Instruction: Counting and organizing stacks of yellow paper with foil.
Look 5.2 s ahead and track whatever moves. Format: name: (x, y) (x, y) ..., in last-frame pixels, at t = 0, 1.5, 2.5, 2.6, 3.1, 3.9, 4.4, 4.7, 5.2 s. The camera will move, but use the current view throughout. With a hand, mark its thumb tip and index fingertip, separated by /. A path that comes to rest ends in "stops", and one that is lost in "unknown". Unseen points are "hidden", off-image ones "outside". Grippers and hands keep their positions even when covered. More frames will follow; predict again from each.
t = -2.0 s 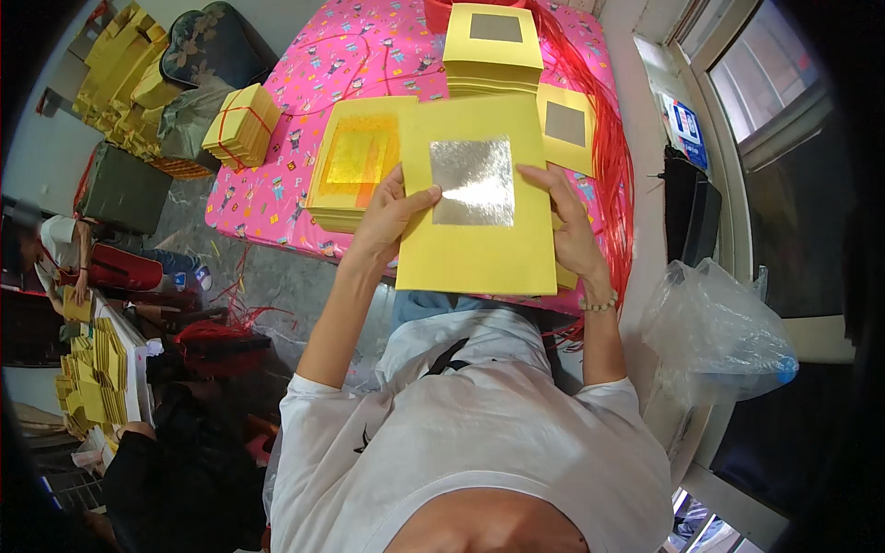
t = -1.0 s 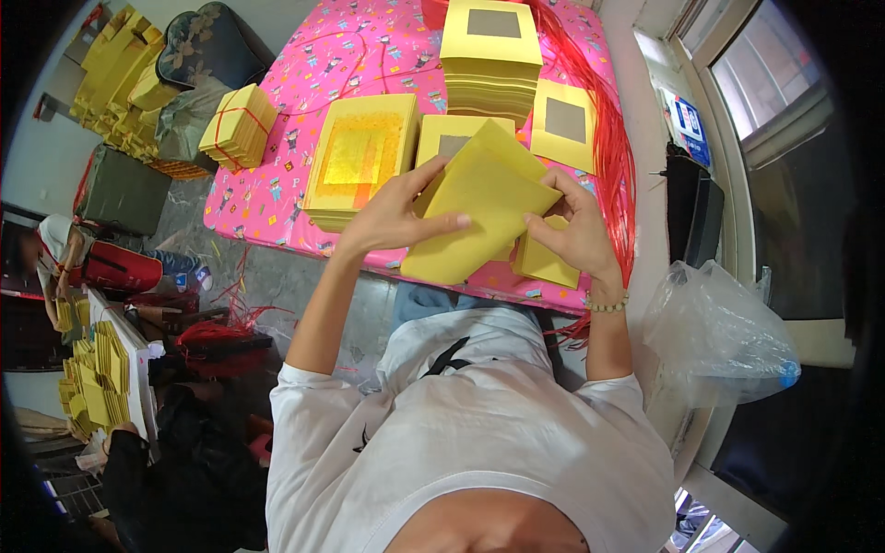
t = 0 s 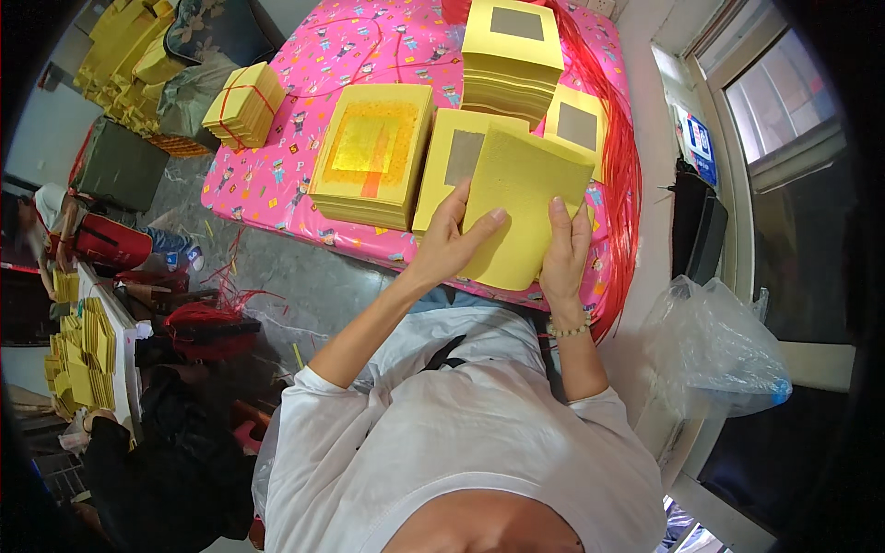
batch of yellow paper with silver foil: (523, 205) (489, 198) (477, 191) (476, 186) (499, 185) (504, 226) (484, 245) (476, 245) (481, 257)
left hand: (505, 210)/(502, 175) (496, 185)/(493, 170) (484, 193)/(482, 163) (483, 192)/(481, 163) (495, 174)/(495, 154) (483, 218)/(476, 184) (466, 228)/(462, 197) (462, 227)/(460, 194) (466, 218)/(463, 189)
right hand: (555, 200)/(553, 174) (533, 170)/(524, 155) (510, 178)/(506, 146) (510, 178)/(506, 146) (535, 167)/(523, 160) (544, 178)/(530, 175) (519, 207)/(507, 210) (505, 233)/(497, 234) (506, 252)/(497, 248)

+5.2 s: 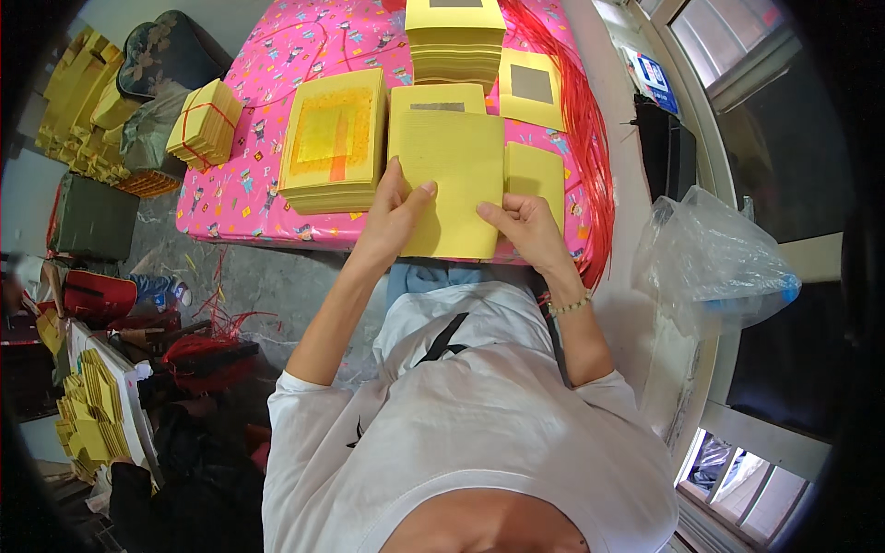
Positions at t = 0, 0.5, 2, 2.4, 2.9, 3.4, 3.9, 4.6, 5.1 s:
batch of yellow paper with silver foil: (448, 184) (438, 186) (537, 177) (534, 171) (533, 175) (529, 154) stops
batch of yellow paper with silver foil: (437, 102) (437, 102) (437, 102) (437, 102) (437, 102) (437, 102) (437, 102) (438, 129) (437, 131)
left hand: (434, 180)/(427, 155) (421, 171)/(415, 150) (440, 177)/(442, 164) (450, 199)/(450, 180) (449, 201)/(449, 182) (449, 202)/(448, 183) (432, 212)/(433, 185) (425, 202)/(428, 193) (426, 201)/(428, 194)
right hand: (481, 207)/(472, 207) (478, 220)/(471, 222) (556, 192)/(557, 193) (557, 191)/(564, 189) (553, 192)/(562, 188) (549, 198)/(563, 192) (497, 209)/(502, 185) (491, 192)/(494, 190) (490, 190)/(494, 187)

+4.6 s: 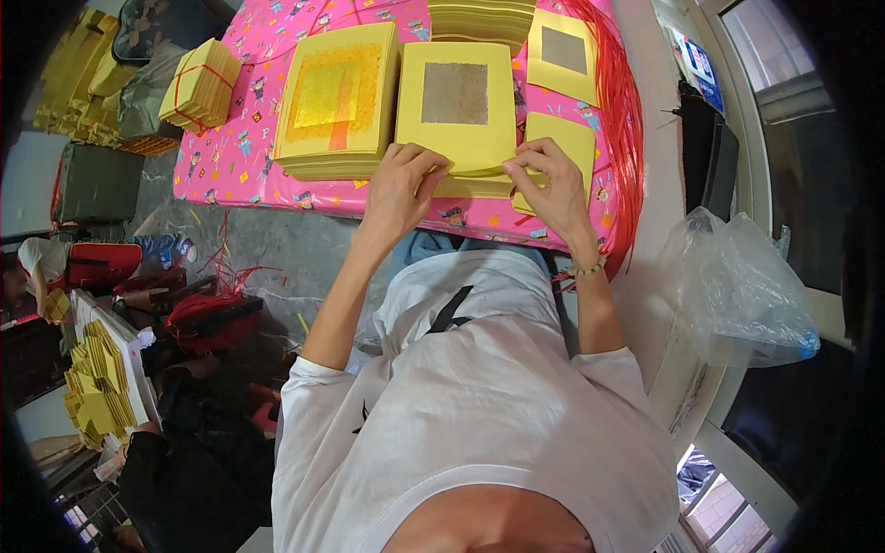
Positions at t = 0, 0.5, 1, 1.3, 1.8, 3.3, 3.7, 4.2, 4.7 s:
batch of yellow paper with silver foil: (455, 106) (455, 107) (455, 106) (455, 106) (455, 107) (455, 102) (456, 88) (480, 98) (475, 111)
left hand: (438, 174)/(441, 164) (438, 173)/(441, 165) (438, 173)/(441, 165) (438, 171)/(440, 165) (439, 172)/(441, 167) (470, 186)/(449, 154) (437, 153)/(449, 118) (456, 133)/(433, 95) (453, 111)/(445, 92)
right hand: (513, 168)/(516, 166) (512, 166)/(515, 162) (510, 164)/(516, 161) (513, 165)/(517, 159) (517, 172)/(516, 165) (511, 108)/(511, 87) (511, 93)/(514, 69) (474, 157)/(479, 96) (479, 136)/(489, 93)

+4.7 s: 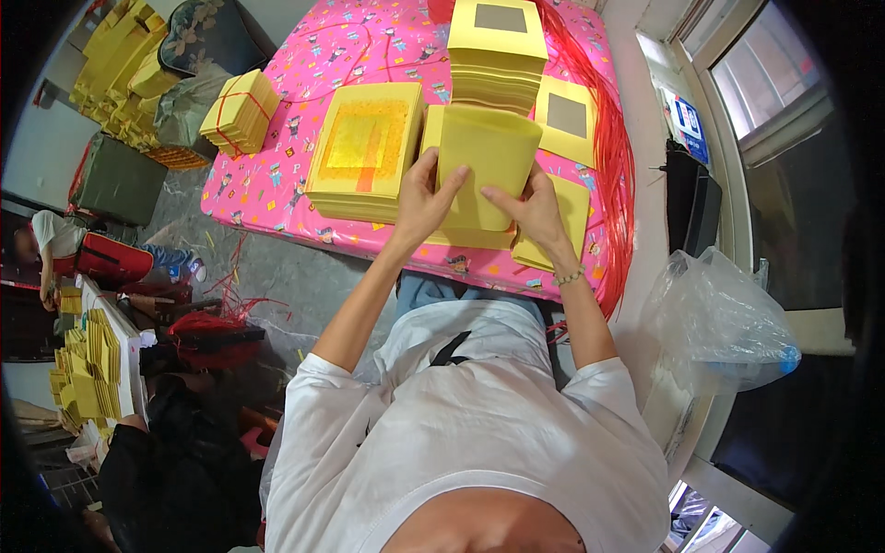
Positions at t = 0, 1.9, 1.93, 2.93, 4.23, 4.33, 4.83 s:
batch of yellow paper with silver foil: (484, 169) (486, 189) (485, 190) (488, 199) (542, 215) (553, 211) (558, 223)
left hand: (466, 168)/(460, 151) (476, 183)/(468, 154) (476, 181)/(469, 154) (469, 187)/(469, 171) (522, 203)/(519, 185) (534, 196)/(530, 178) (490, 212)/(492, 188)
right hand: (486, 191)/(497, 154) (507, 177)/(505, 160) (506, 173)/(502, 162) (512, 186)/(506, 192) (566, 200)/(560, 196) (575, 207)/(569, 201) (579, 217)/(578, 216)

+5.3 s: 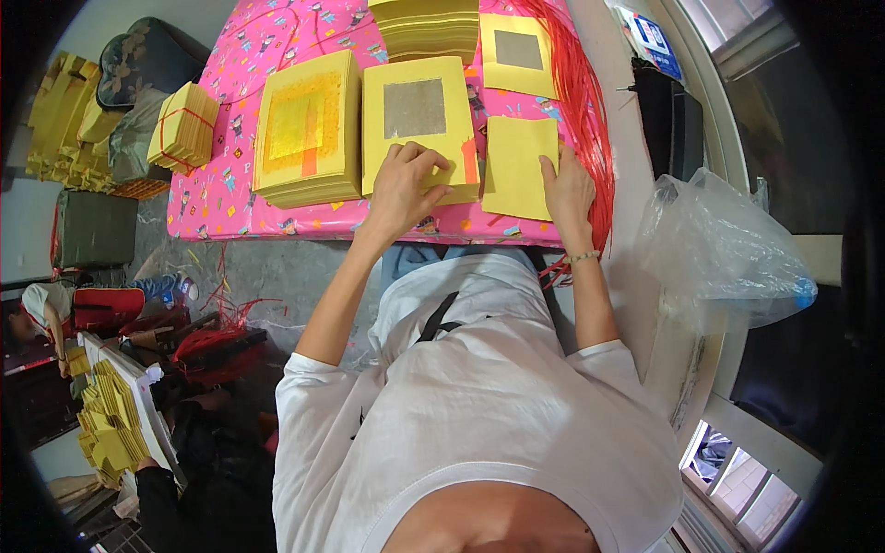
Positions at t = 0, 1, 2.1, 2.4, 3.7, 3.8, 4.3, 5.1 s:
left hand: (446, 188)/(442, 166) (438, 175)/(437, 170) (419, 136)/(427, 147) (429, 149)/(432, 149) stops
right hand: (544, 158)/(558, 147) (485, 174)/(481, 161) (439, 183)/(448, 140) stops

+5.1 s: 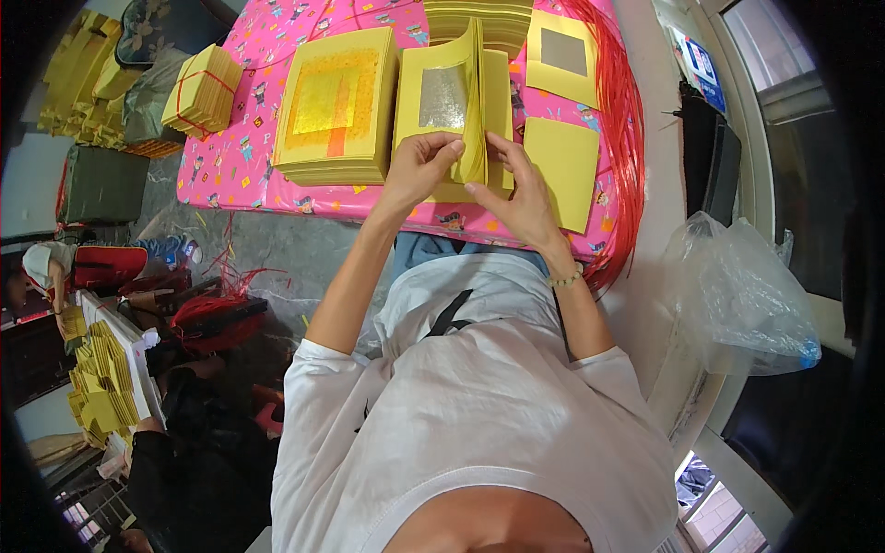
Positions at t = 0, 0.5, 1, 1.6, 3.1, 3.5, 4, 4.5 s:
right hand: (470, 187)/(489, 136) (470, 187)/(489, 136) (472, 188)/(491, 137) (475, 187)/(490, 134) (471, 191)/(486, 137) (472, 189)/(492, 135) (464, 188)/(489, 132) (486, 134)/(511, 106)

